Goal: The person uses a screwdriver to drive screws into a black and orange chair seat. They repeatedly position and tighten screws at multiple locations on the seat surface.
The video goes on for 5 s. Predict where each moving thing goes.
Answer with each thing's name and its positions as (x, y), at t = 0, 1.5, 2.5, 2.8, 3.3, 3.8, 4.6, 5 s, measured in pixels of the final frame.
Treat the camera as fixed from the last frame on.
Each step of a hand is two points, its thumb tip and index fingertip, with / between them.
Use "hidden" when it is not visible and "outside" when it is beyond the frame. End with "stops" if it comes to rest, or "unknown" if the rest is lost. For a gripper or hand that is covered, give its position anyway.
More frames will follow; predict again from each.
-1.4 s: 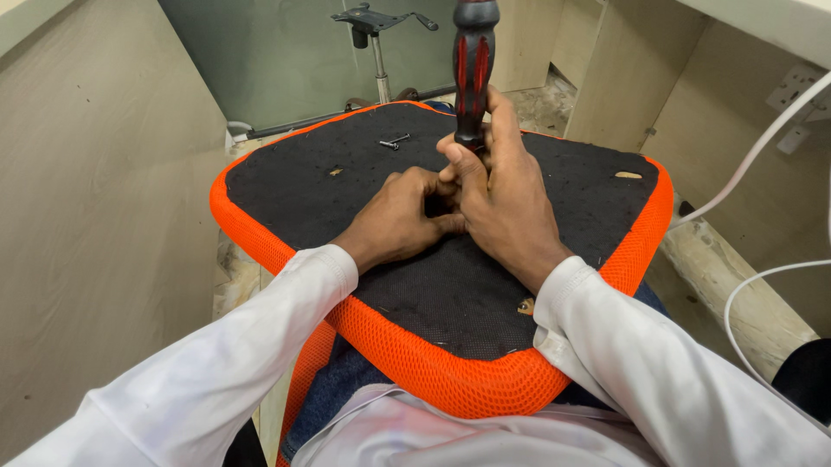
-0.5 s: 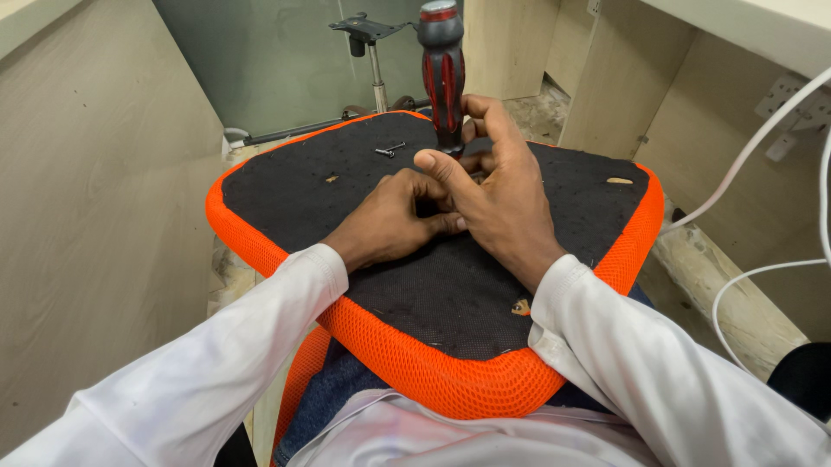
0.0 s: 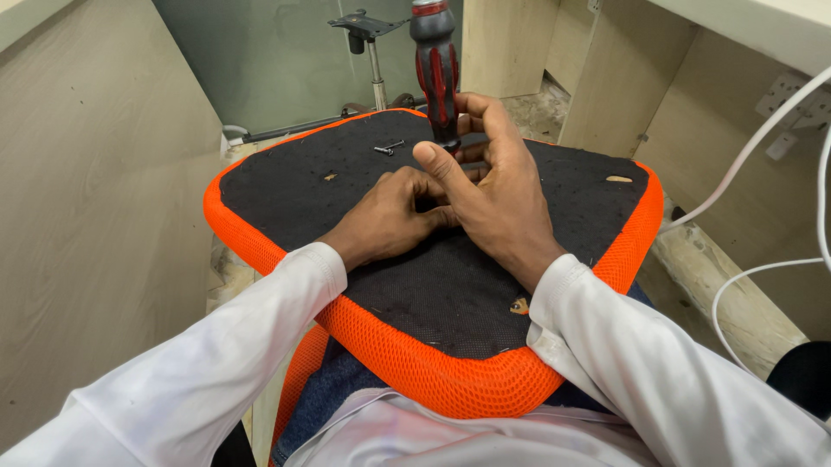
red and black screwdriver: (441, 101) (459, 99) (468, 102) (456, 98) (446, 98) (454, 97) (451, 99) (446, 101)
left hand: (462, 217)/(457, 215) (460, 213)/(459, 208) (464, 214)/(450, 209) (458, 207)/(466, 199) (459, 211)/(456, 203) (461, 210)/(452, 211) (459, 213)/(465, 202) (460, 209)/(468, 200)
right hand: (420, 148)/(448, 101) (434, 130)/(456, 91) (428, 153)/(448, 108) (432, 140)/(452, 96) (454, 131)/(456, 93) (445, 130)/(453, 99) (445, 130)/(449, 119) (456, 127)/(444, 117)

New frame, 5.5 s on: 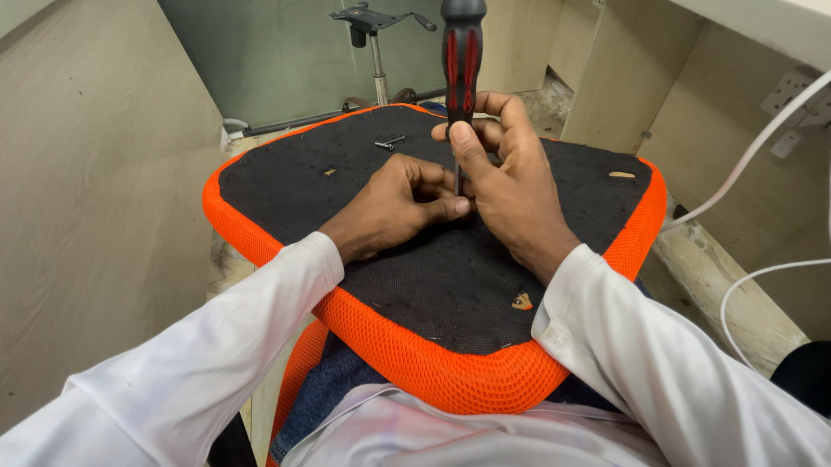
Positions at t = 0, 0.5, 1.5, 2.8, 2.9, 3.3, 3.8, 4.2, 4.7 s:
red and black screwdriver: (461, 91) (456, 89) (459, 88) (489, 86) (477, 84) (482, 91) (467, 84) (460, 86) (451, 89)
left hand: (465, 209)/(466, 207) (467, 209)/(466, 207) (478, 216)/(451, 215) (476, 216)/(460, 203) (470, 215)/(457, 202) (474, 210)/(463, 198) (476, 205)/(461, 203) (473, 205)/(455, 201) (475, 203)/(470, 206)
right hand: (455, 126)/(462, 107) (443, 134)/(458, 115) (448, 137)/(463, 105) (448, 134)/(465, 98) (460, 125)/(486, 82) (447, 134)/(458, 104) (448, 131)/(456, 121) (441, 148)/(462, 101) (450, 143)/(477, 80)

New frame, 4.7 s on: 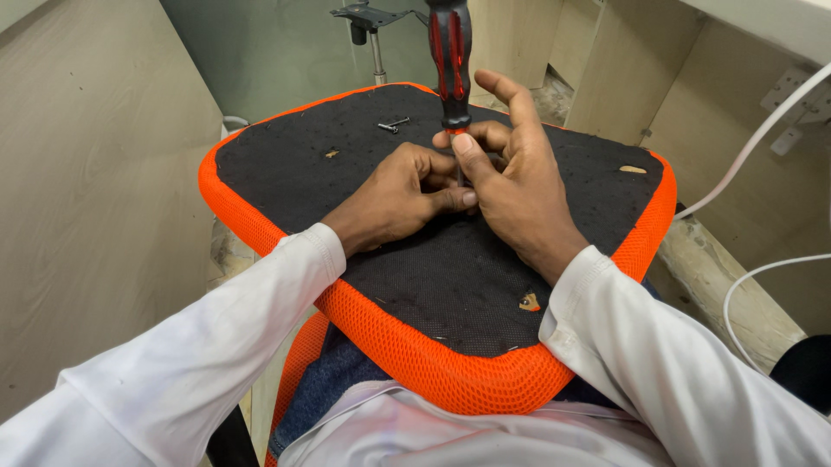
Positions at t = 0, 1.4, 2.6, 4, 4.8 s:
red and black screwdriver: (454, 83) (465, 83) (482, 87) (465, 82) (465, 80)
left hand: (477, 200)/(472, 202) (474, 200)/(470, 189) (473, 202)/(467, 194) (477, 196)/(457, 194) (478, 189)/(475, 191)
right hand: (453, 138)/(480, 75) (450, 146)/(486, 81) (443, 139)/(466, 90) (455, 128)/(484, 100) (460, 122)/(471, 106)

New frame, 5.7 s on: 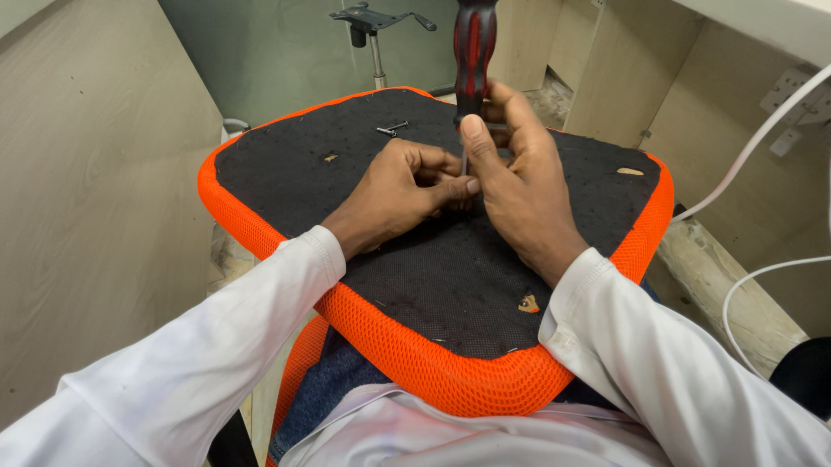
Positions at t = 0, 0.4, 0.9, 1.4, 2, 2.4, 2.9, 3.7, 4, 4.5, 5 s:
left hand: (476, 187)/(476, 178) (475, 183)/(475, 187) (471, 183)/(475, 181) (471, 187)/(467, 184) (470, 190)/(469, 179) (470, 188)/(478, 172) (474, 190)/(479, 173) (475, 194)/(472, 186) (477, 199)/(461, 195) (472, 195)/(470, 183) (471, 189)/(476, 176)
right hand: (462, 119)/(469, 84) (462, 123)/(464, 99) (457, 126)/(476, 107) (452, 131)/(479, 101) (452, 137)/(478, 110) (476, 115)/(468, 95) (481, 112)/(456, 106) (459, 126)/(472, 95) (454, 135)/(472, 110) (455, 129)/(479, 93) (471, 118)/(473, 87)

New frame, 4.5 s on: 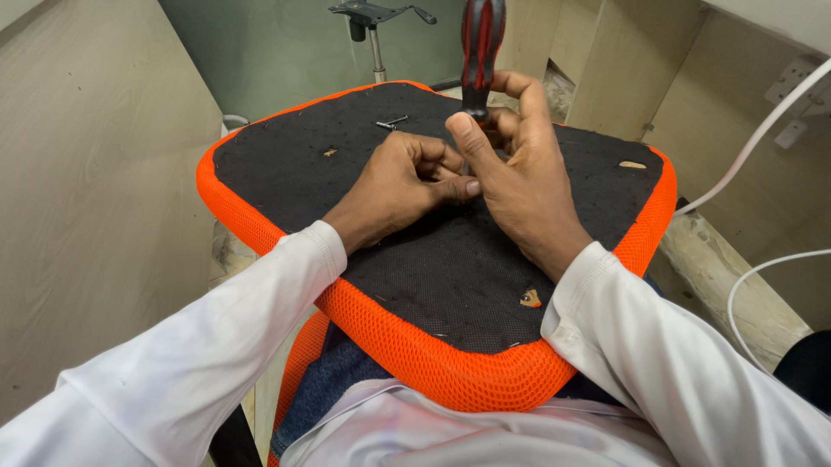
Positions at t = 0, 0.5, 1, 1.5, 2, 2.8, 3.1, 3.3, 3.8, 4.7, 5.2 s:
right hand: (458, 124)/(482, 87) (473, 112)/(476, 81) (473, 114)/(463, 90) (463, 128)/(480, 99) (455, 129)/(485, 89) (464, 122)/(480, 101) (473, 110)/(462, 98) (462, 123)/(488, 93) (467, 117)/(458, 99) (463, 126)/(485, 101) (454, 128)/(480, 89)

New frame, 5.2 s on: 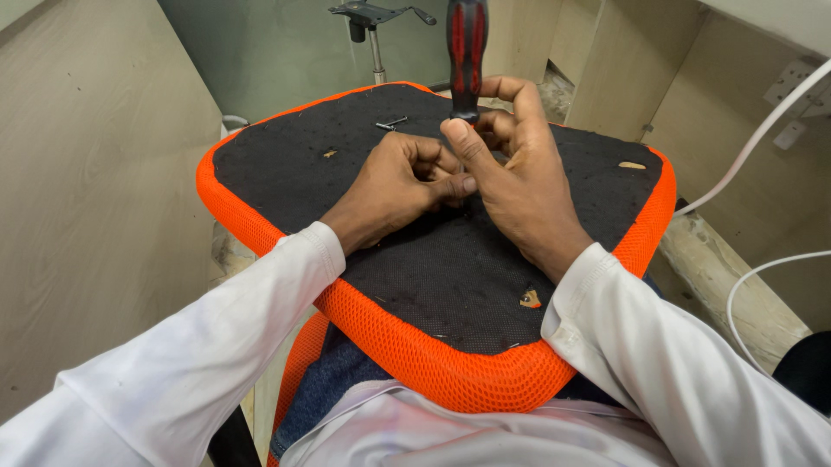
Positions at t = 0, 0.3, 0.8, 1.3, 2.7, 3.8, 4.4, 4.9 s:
right hand: (451, 128)/(477, 89) (468, 112)/(455, 91) (460, 125)/(477, 100) (458, 124)/(479, 92) (470, 113)/(466, 91) (456, 126)/(477, 89) (458, 123)/(476, 85) (466, 116)/(461, 94)

